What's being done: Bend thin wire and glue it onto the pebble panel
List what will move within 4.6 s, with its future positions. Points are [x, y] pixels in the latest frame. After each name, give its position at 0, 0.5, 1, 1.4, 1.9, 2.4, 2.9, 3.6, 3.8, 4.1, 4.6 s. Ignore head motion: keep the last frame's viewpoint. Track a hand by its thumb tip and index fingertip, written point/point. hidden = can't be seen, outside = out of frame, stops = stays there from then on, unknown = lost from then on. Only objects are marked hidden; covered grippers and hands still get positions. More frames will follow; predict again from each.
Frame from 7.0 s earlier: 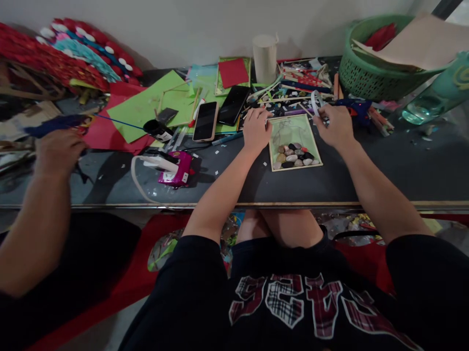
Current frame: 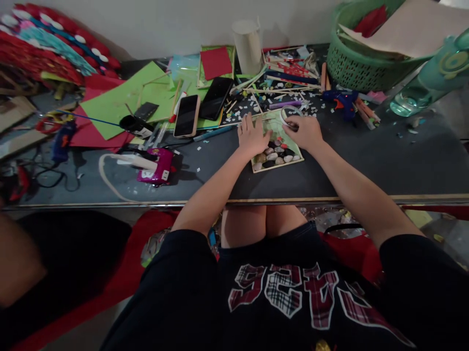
left hand: [269, 131]/[262, 116] [262, 124]/[267, 123] [262, 112]/[261, 108] [260, 125]/[268, 116] [260, 127]/[266, 121] [258, 125]/[265, 121] [261, 124]/[265, 121] [260, 124]/[264, 121] [260, 121]/[264, 118] [269, 118]/[272, 114] [283, 145]/[289, 146]
right hand: [284, 128]/[283, 125] [288, 126]/[288, 123] [291, 124]/[290, 124] [288, 124]/[286, 122] [280, 136]/[281, 134] [284, 132]/[286, 133] [283, 142]/[287, 143] [285, 146]/[289, 145] [285, 142]/[285, 139] [288, 132]/[281, 133] [286, 122]/[282, 123]

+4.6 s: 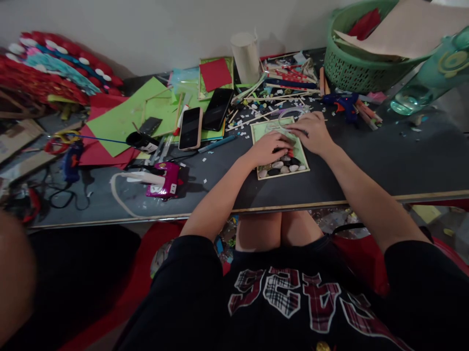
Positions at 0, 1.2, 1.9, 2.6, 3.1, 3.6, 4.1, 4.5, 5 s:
white tape roll: [288, 123] [288, 127] [286, 130] [286, 118] [289, 121] [288, 124] [289, 126] [293, 134] [292, 124]
left hand: [287, 150]/[293, 151] [282, 130]/[282, 132] [277, 142]/[283, 140] [278, 136]/[279, 134] [283, 134]/[283, 129] [286, 136]/[282, 136] [286, 135]/[284, 133] [286, 138]/[286, 139] [282, 138]/[287, 134]
right hand: [289, 127]/[284, 128] [293, 123]/[294, 127] [292, 138]/[290, 138] [288, 132]/[290, 130] [283, 136]/[289, 138] [285, 133]/[285, 134] [290, 135]/[290, 138] [291, 139]/[294, 142] [290, 137]/[292, 137]

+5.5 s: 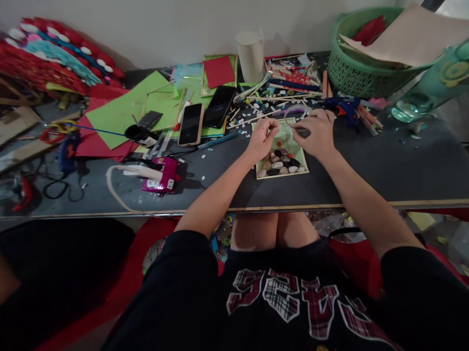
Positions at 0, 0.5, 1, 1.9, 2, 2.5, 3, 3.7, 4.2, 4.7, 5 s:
white tape roll: [293, 117] [291, 121] [290, 124] stops
left hand: [278, 128]/[278, 131] [281, 131]/[282, 133] [281, 129]/[285, 130] [281, 143]/[280, 142] [283, 136]/[279, 135] [282, 132]/[282, 131] [281, 129]/[280, 129] [284, 133]/[282, 132] stops
right hand: [290, 130]/[294, 132] [283, 132]/[285, 132] [287, 129]/[289, 129] [292, 125]/[291, 125] [292, 125]/[291, 125] [286, 132]/[286, 132] stops

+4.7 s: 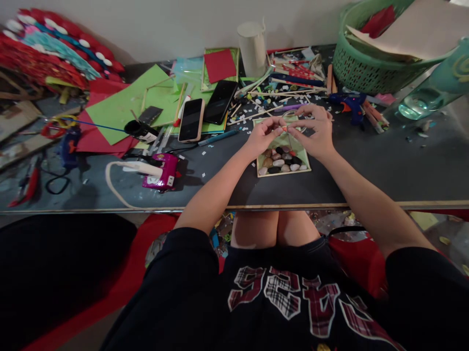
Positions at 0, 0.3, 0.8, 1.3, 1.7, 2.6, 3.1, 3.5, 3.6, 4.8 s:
tiny orange decoration: [285, 128] [286, 129] [285, 127] [285, 127] [284, 126] [277, 119] [278, 122] hidden hidden hidden
left hand: [286, 129]/[284, 129] [287, 130]/[285, 131] [286, 128]/[284, 128] [285, 127]/[284, 128] [284, 126]/[283, 126] [279, 114]/[279, 119] [282, 116]/[278, 126] [290, 136]/[289, 138] [289, 143]/[291, 145] [290, 148]/[295, 152]
right hand: [285, 130]/[287, 129] [285, 130]/[287, 129] [292, 126]/[287, 126] [285, 131]/[288, 130] [305, 114]/[309, 118] [290, 135]/[282, 109] [284, 143]/[275, 116] [296, 125]/[307, 91] [296, 123]/[306, 93] [292, 128]/[293, 110]

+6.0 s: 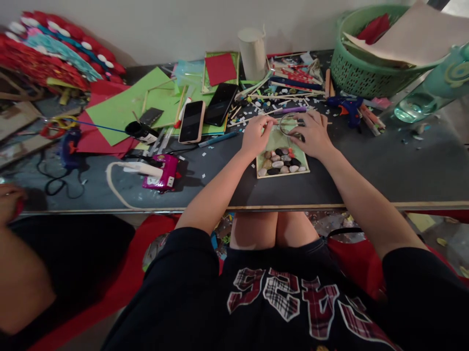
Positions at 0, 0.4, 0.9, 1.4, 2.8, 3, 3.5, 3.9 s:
white tape roll: [289, 125] [290, 128] [289, 131] [294, 138] [295, 136] [296, 136] [296, 136] [295, 131]
left hand: [276, 120]/[277, 125] [284, 131]/[283, 122] [281, 129]/[281, 124] [287, 138]/[284, 131] [287, 135]/[285, 135] [288, 136]/[284, 135] [288, 134]/[287, 135] [272, 123]/[273, 125]
right hand: [288, 136]/[289, 137] [289, 128]/[286, 129] [287, 136]/[285, 134] [284, 144]/[293, 146] [292, 139]/[302, 142] [291, 140]/[301, 144] [294, 140]/[302, 145] [298, 137]/[293, 142]

